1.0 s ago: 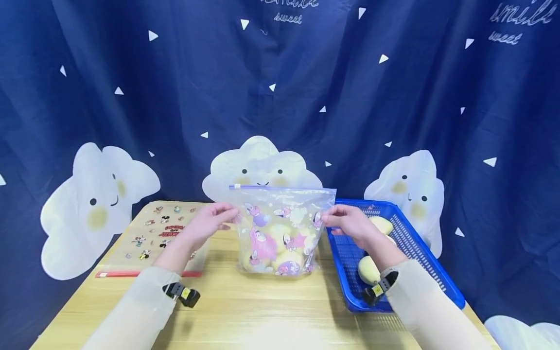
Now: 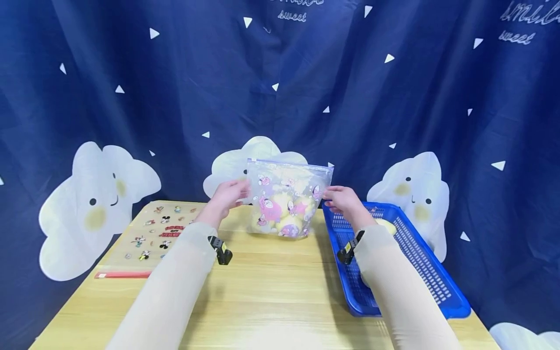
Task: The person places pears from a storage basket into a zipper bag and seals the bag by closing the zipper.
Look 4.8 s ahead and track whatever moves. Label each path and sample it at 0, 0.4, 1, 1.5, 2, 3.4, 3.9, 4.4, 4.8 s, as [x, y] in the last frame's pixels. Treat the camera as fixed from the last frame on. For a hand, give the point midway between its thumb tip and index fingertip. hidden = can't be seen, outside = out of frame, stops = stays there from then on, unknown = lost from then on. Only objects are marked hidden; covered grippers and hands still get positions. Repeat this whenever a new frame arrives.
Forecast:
red-zip Mickey bag: [157, 236] [157, 236] [157, 236] [168, 239] [186, 279] [281, 235] [281, 245] [285, 245] [286, 239]
left hand: [246, 183] [243, 181] [199, 227] [168, 272] [218, 268] [242, 206] [247, 211] [261, 203] [264, 199]
right hand: [323, 192] [322, 192] [319, 217] [316, 237] [317, 241] [321, 225] [322, 228] [323, 226] [330, 206]

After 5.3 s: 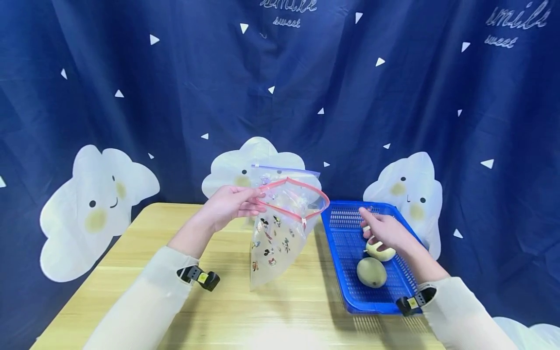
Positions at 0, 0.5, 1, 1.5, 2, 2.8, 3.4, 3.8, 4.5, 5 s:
pale yellow pear: [372, 272] [372, 272] [370, 271] [366, 262] [358, 231] [327, 182] [290, 201] [265, 258] stops
right hand: [360, 219] [364, 255] [365, 266] [363, 259] [357, 230] [327, 180] [291, 199] [310, 183] [357, 201] [370, 232]

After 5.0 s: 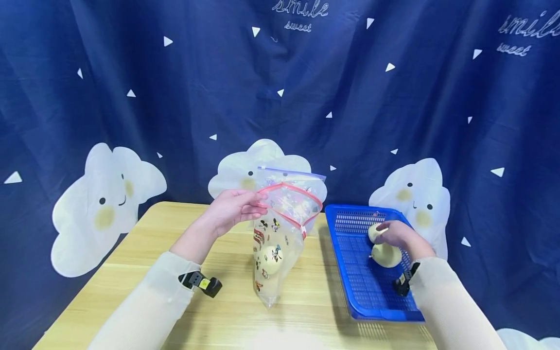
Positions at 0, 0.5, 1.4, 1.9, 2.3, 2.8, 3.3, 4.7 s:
pale yellow pear: [271, 259] [272, 259] [271, 259] [272, 258] [272, 259] [271, 260] [277, 269] [273, 268]
pale yellow pear: [386, 255] [387, 255] [378, 233] [362, 187] [326, 181] [299, 200] [282, 242] [274, 241]
right hand: [377, 237] [378, 252] [372, 228] [357, 179] [317, 177] [289, 198] [322, 181] [377, 230]

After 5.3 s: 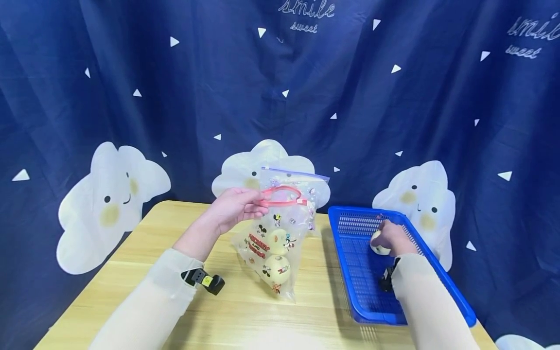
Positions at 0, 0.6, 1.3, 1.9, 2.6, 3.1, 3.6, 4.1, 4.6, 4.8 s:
red-zip Mickey bag: [273, 243] [274, 243] [275, 243] [273, 246] [274, 248] [273, 249] [283, 239] [292, 245] [293, 245] [297, 240]
pale yellow pear: [277, 268] [277, 269] [277, 270] [275, 272] [270, 277] [269, 277] [284, 272] [294, 273] [295, 273] [301, 266]
pale yellow pear: [278, 242] [279, 241] [280, 242] [278, 245] [261, 245] [260, 246] [266, 243] [276, 254] [277, 253] [284, 244]
pale yellow pear: [382, 242] [381, 208] [319, 175] [293, 201] [288, 252] [287, 252] [294, 242] [306, 251] [308, 249] [308, 240]
left hand: [264, 199] [263, 199] [262, 200] [265, 202] [263, 204] [260, 208] [261, 203] [253, 219] [262, 216] [247, 211]
right hand: [378, 237] [379, 203] [313, 171] [283, 195] [308, 213] [303, 228] [316, 206] [328, 220] [331, 219] [346, 209]

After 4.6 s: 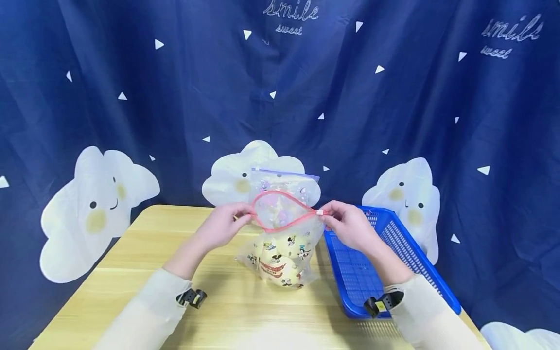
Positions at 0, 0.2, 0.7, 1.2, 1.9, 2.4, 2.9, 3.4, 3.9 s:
red-zip Mickey bag: [283, 244] [287, 239] [286, 250] [281, 253] [278, 260] stops
pale yellow pear: [285, 271] [291, 264] [290, 279] [285, 280] [280, 285] stops
pale yellow pear: [267, 253] [274, 243] [266, 262] [261, 262] stops
pale yellow pear: [296, 247] [296, 238] [292, 256] [287, 256] stops
left hand: [251, 216] [237, 212] [248, 220] [237, 222] [227, 222] [300, 218] [321, 228] [264, 225] [225, 222]
right hand: [320, 217] [334, 207] [328, 223] [328, 223] [329, 229] [326, 229] [325, 231] [329, 231] [329, 228]

